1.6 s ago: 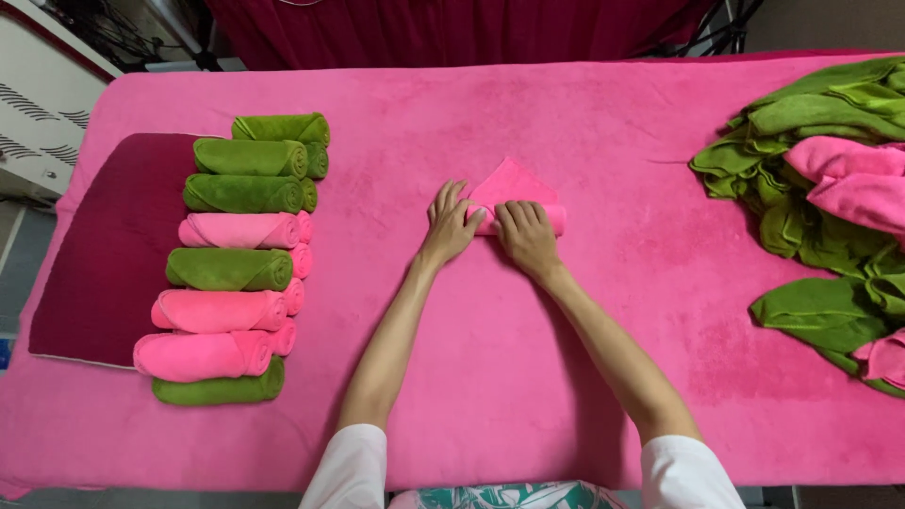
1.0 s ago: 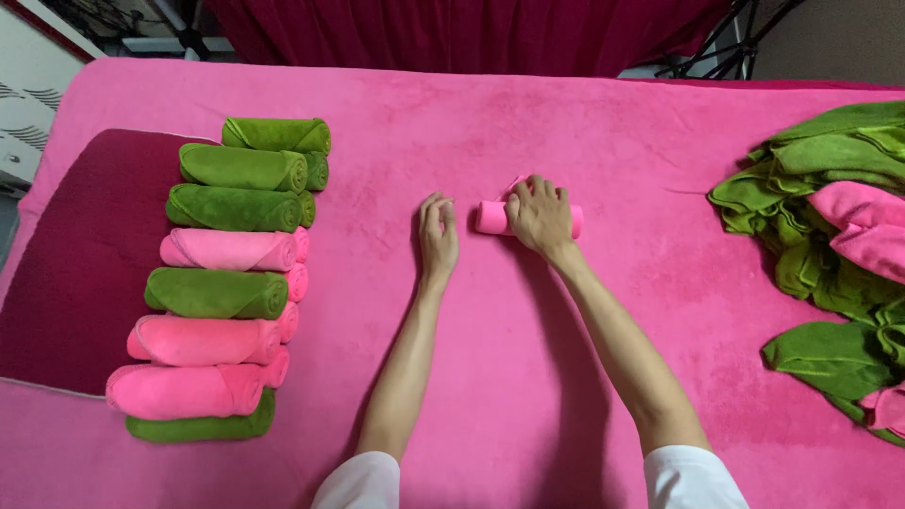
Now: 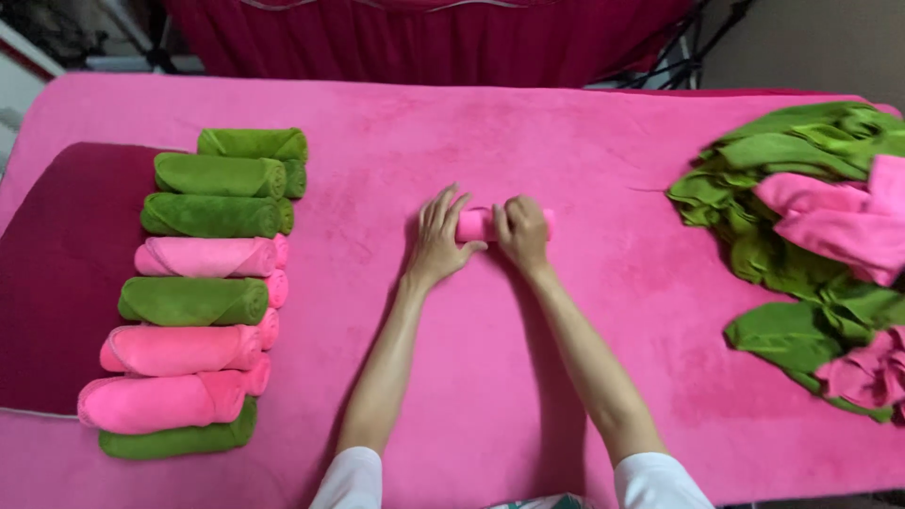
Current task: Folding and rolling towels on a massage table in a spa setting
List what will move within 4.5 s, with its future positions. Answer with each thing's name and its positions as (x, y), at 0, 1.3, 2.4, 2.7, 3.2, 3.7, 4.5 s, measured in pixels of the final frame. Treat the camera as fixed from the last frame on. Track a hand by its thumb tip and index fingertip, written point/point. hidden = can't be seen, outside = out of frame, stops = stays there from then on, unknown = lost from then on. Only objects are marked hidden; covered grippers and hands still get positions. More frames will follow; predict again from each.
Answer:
pink towel: (502, 225) (518, 323) (521, 333) (514, 335) (503, 338) (501, 336) (499, 325)
left hand: (489, 247)/(469, 194) (510, 346)/(520, 312) (509, 337)/(510, 334) (506, 337)/(507, 335) (506, 339)/(504, 335) (507, 327)/(506, 317) (492, 316)/(491, 314)
right hand: (496, 205)/(505, 218) (548, 301)/(550, 289) (556, 314)/(559, 299) (518, 348)/(523, 320) (513, 336)/(512, 324) (518, 340)/(520, 327) (517, 326)/(516, 318)

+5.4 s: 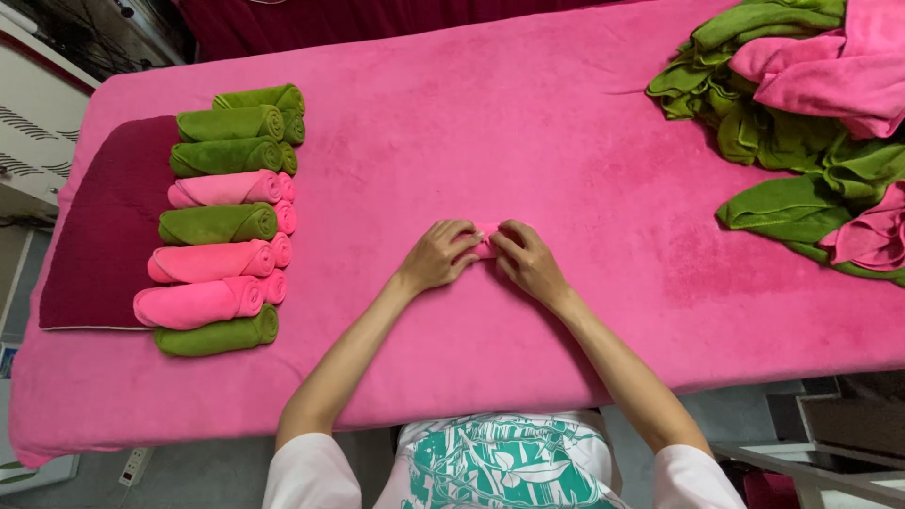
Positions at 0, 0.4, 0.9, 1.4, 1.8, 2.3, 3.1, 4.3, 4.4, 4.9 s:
pink towel: (484, 240) (479, 241) (481, 243) (484, 242) (491, 283) (494, 282) (490, 274) (497, 254) (492, 248) (453, 179)
left hand: (480, 256)/(477, 243) (482, 254)/(481, 225) (482, 254)/(481, 236) (479, 257)/(484, 232) (483, 288)/(483, 264) (482, 278)/(504, 254) (500, 310)/(514, 236) (512, 285)/(509, 226) (508, 274)/(509, 222) (466, 198)/(469, 161)
right hand: (500, 252)/(491, 235) (497, 252)/(480, 238) (498, 252)/(485, 235) (491, 257)/(489, 234) (516, 290)/(541, 245) (515, 301)/(540, 261) (508, 298)/(512, 251) (536, 249)/(538, 240) (548, 253)/(550, 241) (549, 253)/(549, 245)

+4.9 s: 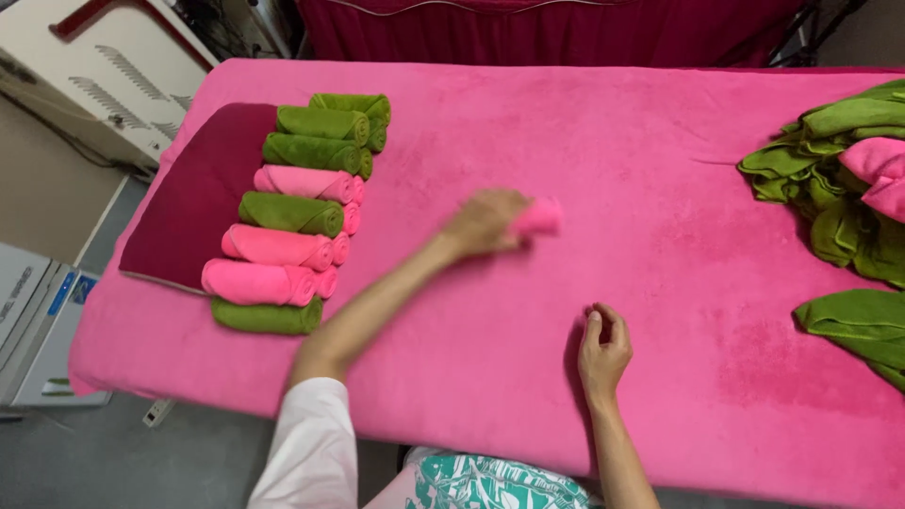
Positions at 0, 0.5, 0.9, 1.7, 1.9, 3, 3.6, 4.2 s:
pink towel: (516, 219) (343, 84) (344, 97) stops
green towel: (857, 324) (857, 324) (857, 324) (857, 324) (857, 324) (632, 335) (594, 306) (606, 158)
left hand: (524, 239)/(535, 205) (358, 100)/(370, 66) (373, 106)/(368, 87) (490, 215)/(489, 193) (518, 311)/(519, 288) (521, 378)/(528, 357) (468, 267)/(475, 268) (393, 130)/(425, 90)
right hand: (597, 313)/(599, 305) (580, 308)/(579, 297) (577, 310)/(578, 296) (578, 307)/(578, 301) (657, 307)/(645, 307) (611, 327)/(613, 309) (706, 248)/(704, 254) outside

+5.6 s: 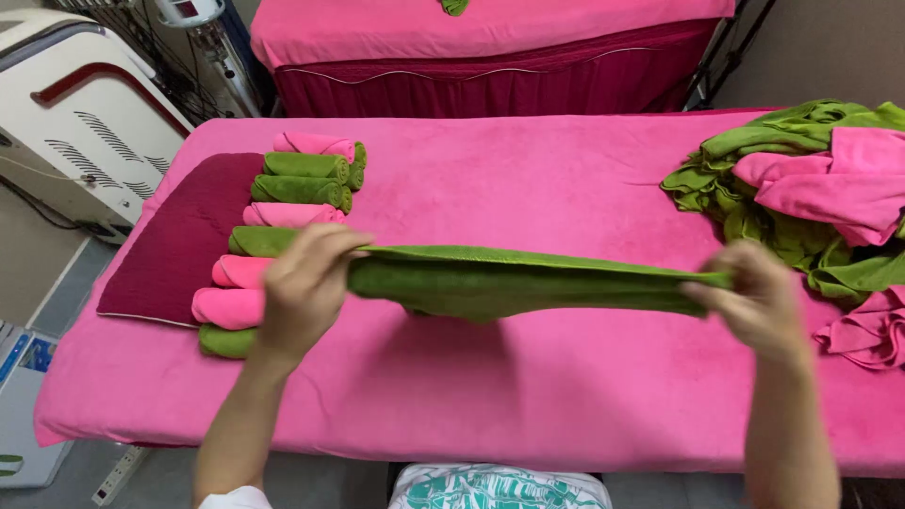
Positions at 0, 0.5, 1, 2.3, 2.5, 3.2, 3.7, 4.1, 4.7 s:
green towel: (509, 280) (494, 299) outside (492, 357) (486, 321) (485, 293) (489, 273) (505, 188) (526, 209)
left hand: (349, 243)/(366, 237) (407, 193)/(411, 195) outside (354, 480)/(361, 488) (391, 358)/(402, 357) (438, 220)/(438, 218) (420, 200)/(422, 194) (401, 148)/(399, 136) (392, 124)/(389, 121)
right hand: (689, 289)/(718, 280) (577, 204)/(584, 209) unknown

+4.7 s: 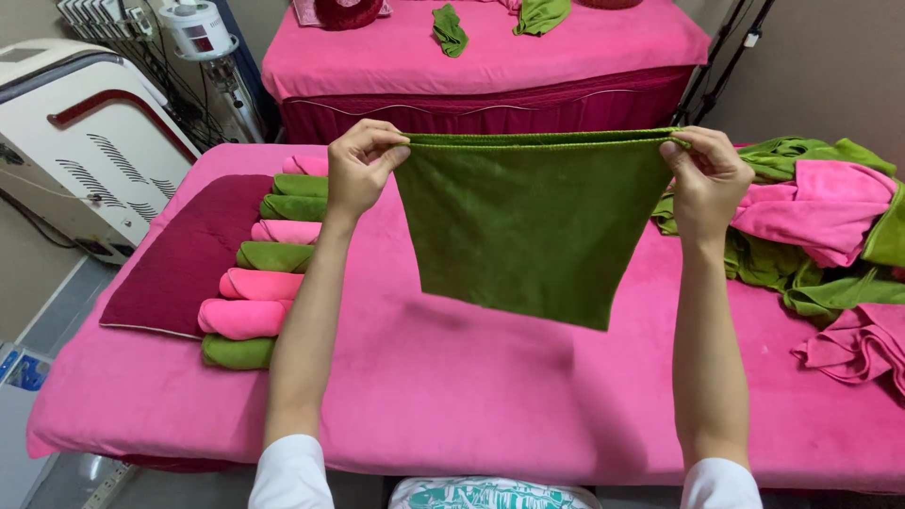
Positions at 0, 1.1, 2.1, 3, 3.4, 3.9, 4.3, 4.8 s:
green towel: (526, 223) (522, 300) (507, 299) (508, 292) stops
left hand: (408, 147)/(406, 143) (427, 202)/(429, 191) (420, 342)/(417, 329) (419, 355)/(425, 349) (424, 358)/(424, 350) (488, 374)/(484, 360) (429, 368)/(430, 361) (449, 382)/(450, 369)
right hand: (666, 141)/(674, 135) (636, 208)/(647, 193) (579, 311)/(583, 296) (607, 359)/(599, 353) (595, 372)/(595, 359) (521, 375)/(527, 363) (575, 378)/(575, 369) (563, 381)/(562, 375)

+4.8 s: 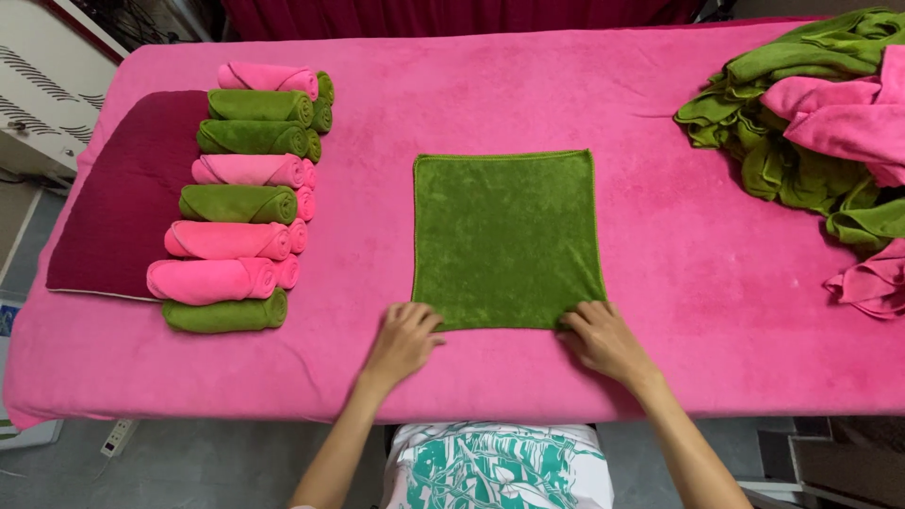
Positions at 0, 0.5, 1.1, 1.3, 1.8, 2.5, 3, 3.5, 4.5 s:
left hand: (442, 338)/(443, 324) (492, 338)/(491, 328) (482, 313)/(478, 294) (495, 290)/(490, 262) (487, 272)/(477, 244) (487, 235)/(483, 209) (495, 203)/(491, 179) (431, 181)/(431, 168) (442, 162)/(434, 157)
right hand: (566, 332)/(564, 326) (513, 330)/(512, 327) (542, 308)/(544, 293) (526, 290)/(527, 266) (527, 273)/(529, 249) (524, 240)/(525, 218) (507, 205)/(508, 185) (534, 197)/(534, 178) (453, 211)/(444, 211)

